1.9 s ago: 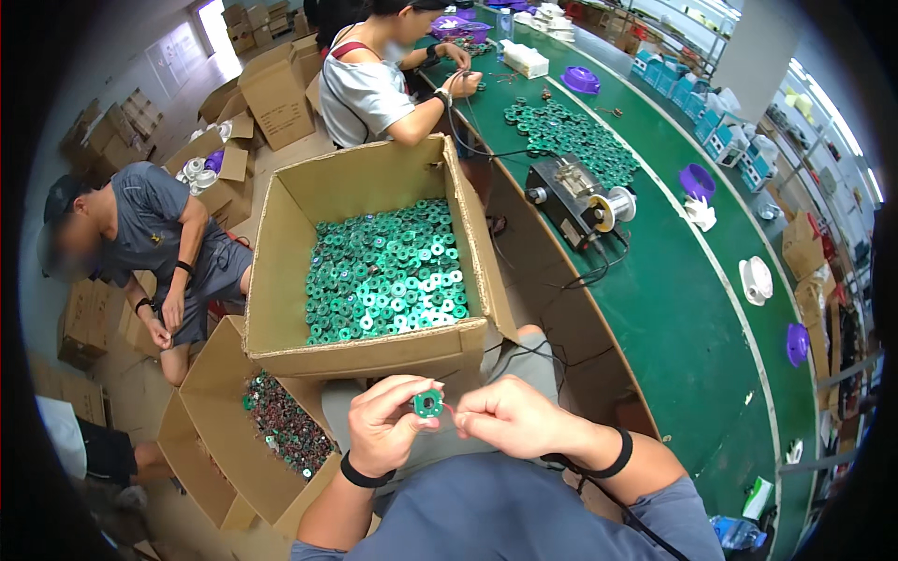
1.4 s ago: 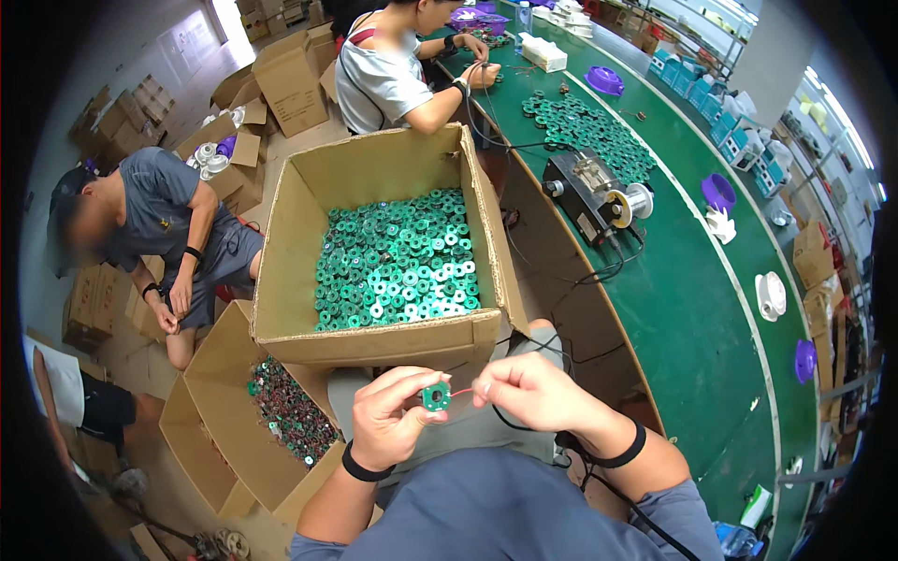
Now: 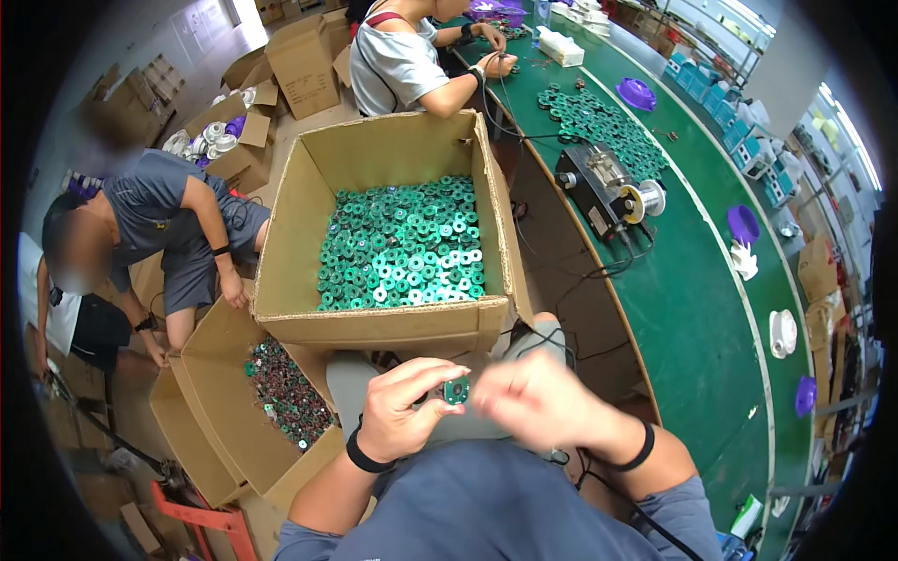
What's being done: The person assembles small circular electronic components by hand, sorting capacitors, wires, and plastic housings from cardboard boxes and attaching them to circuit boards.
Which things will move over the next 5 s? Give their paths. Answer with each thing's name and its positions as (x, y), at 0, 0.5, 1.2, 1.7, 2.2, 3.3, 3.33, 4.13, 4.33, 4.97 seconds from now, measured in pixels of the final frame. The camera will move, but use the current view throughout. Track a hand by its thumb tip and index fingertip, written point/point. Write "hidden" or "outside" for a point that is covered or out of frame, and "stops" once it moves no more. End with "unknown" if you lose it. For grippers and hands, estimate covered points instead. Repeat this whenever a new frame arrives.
round green circuit board: (456, 391) (439, 384) (446, 384) (437, 378) (369, 420) (357, 319) (366, 298) hidden hidden hidden
short red wire: (468, 386) (462, 387) (464, 377) (465, 371) (421, 388) hidden hidden hidden hidden hidden
small dark component with wires: (672, 136) (672, 136) (672, 136) (672, 136) (672, 136) (672, 136) (672, 136) (672, 136) (672, 136) (753, 218)
left hand: (453, 400)/(456, 370) (444, 391)/(448, 364) (442, 392)/(445, 361) (440, 389)/(446, 357) (375, 439)/(367, 401) (376, 355)/(373, 312) (382, 324)/(380, 285) (469, 280)/(476, 266) (468, 275)/(471, 261) (342, 316)/(339, 294)
right hand: (489, 390)/(487, 402) (481, 403)/(479, 414) (471, 380)/(470, 394) (483, 386)/(485, 399) (437, 404)/(434, 403) (625, 315)/(623, 280) (638, 318)/(638, 285) (661, 330)/(674, 302) (652, 329)/(664, 300) (728, 234)/(732, 221)

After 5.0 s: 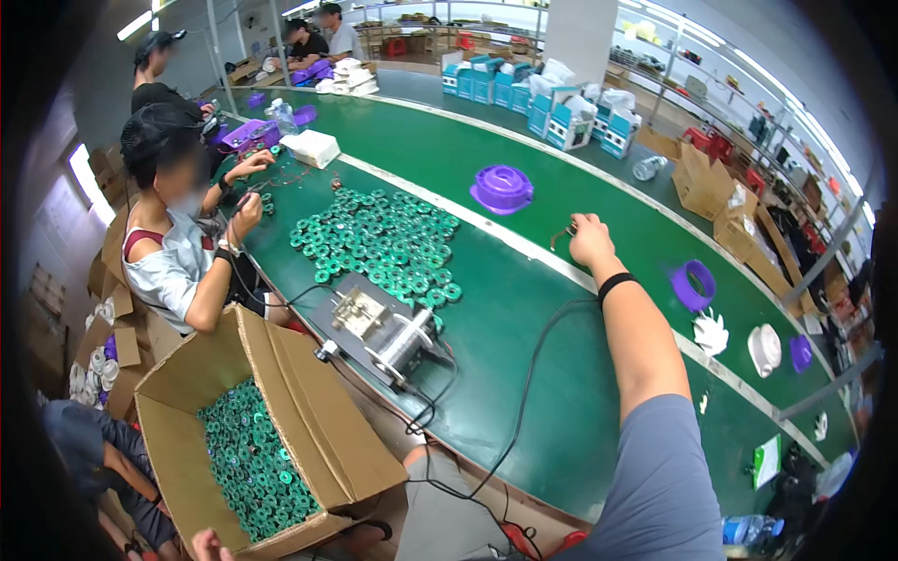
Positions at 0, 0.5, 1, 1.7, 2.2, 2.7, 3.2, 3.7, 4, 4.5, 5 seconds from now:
small dark component with wires: (570, 230) (571, 224) (370, 164) hidden hidden hidden hidden hidden hidden hidden hidden
left hand: (221, 546)/(209, 530) (241, 534)/(227, 519) (246, 524)/(224, 506) (250, 528)/(227, 511) outside outside outside outside outside outside outside
right hand: (576, 237)/(574, 219) (583, 225)/(577, 216) (366, 177)/(373, 168) (342, 215)/(344, 204) (339, 501)/(316, 482) (291, 543)/(245, 497) (279, 538)/(255, 498) (311, 530)/(277, 490) (281, 538)/(258, 497) (292, 532)/(251, 505) (284, 538)/(248, 510)

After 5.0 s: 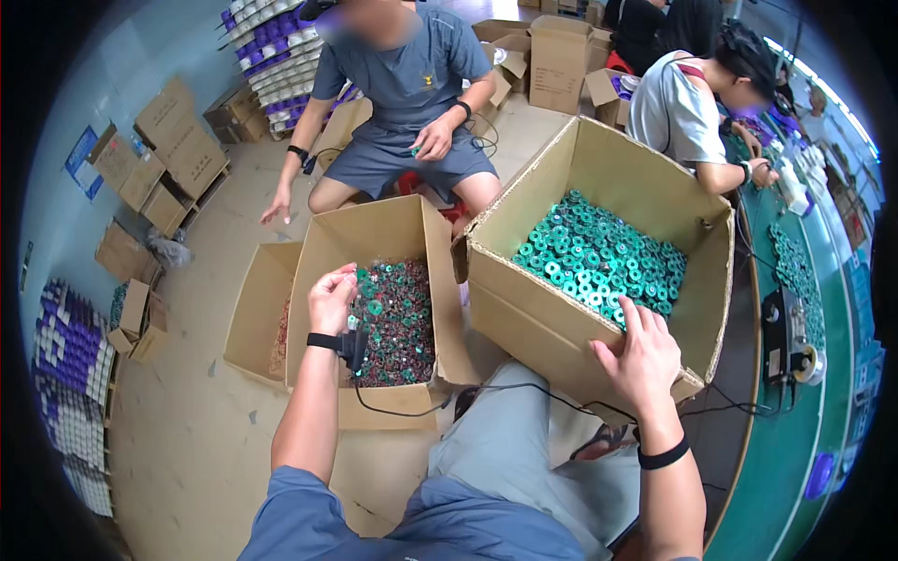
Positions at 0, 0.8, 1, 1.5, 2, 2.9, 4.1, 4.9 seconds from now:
round green circuit board: (354, 278) (626, 345) (712, 389) (745, 458) (759, 458) (749, 476) (746, 480) (751, 485)
round green circuit board with wires: (368, 290) (612, 404) (708, 418) (771, 508) (775, 514) (768, 520) hidden (765, 536)
red wire with white connector: hidden hidden hidden hidden (783, 427) (775, 458) (776, 452) (776, 462)
left hand: (353, 278)/(354, 281) (611, 352)/(615, 351) (691, 372)/(690, 370) (750, 473)/(756, 450) (763, 469)/(769, 431) (741, 488)/(762, 459) (740, 494)/(755, 472) (749, 490)/(761, 469)
right hand: (600, 347)/(628, 299) (596, 416)/(579, 384) (676, 426)/(664, 402) (750, 493)/(757, 483) (758, 496)/(760, 489) (752, 504)/(750, 502) (762, 505)/(756, 503) (755, 508)/(750, 506)

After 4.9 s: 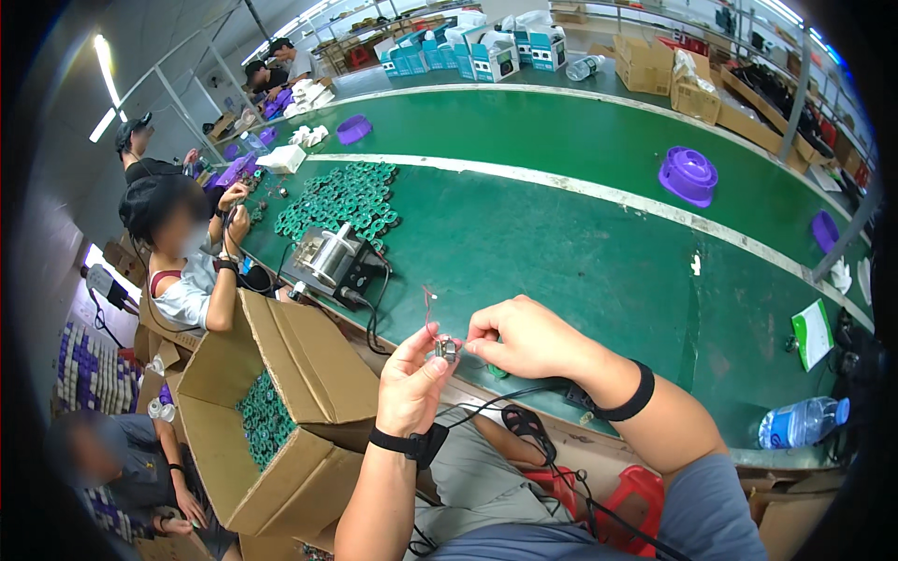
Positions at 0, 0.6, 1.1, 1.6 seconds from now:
round green circuit board: (446, 349) (451, 352) (410, 365) (284, 512)
red wire with white connector: (428, 306) (431, 300) (538, 281) hidden
left hand: (443, 360)/(435, 327) (460, 365)/(443, 333) (400, 382)/(404, 356) (296, 519)/(279, 494)
right hand: (475, 346)/(480, 345) (475, 355)/(487, 351) (534, 295)/(546, 293) unknown

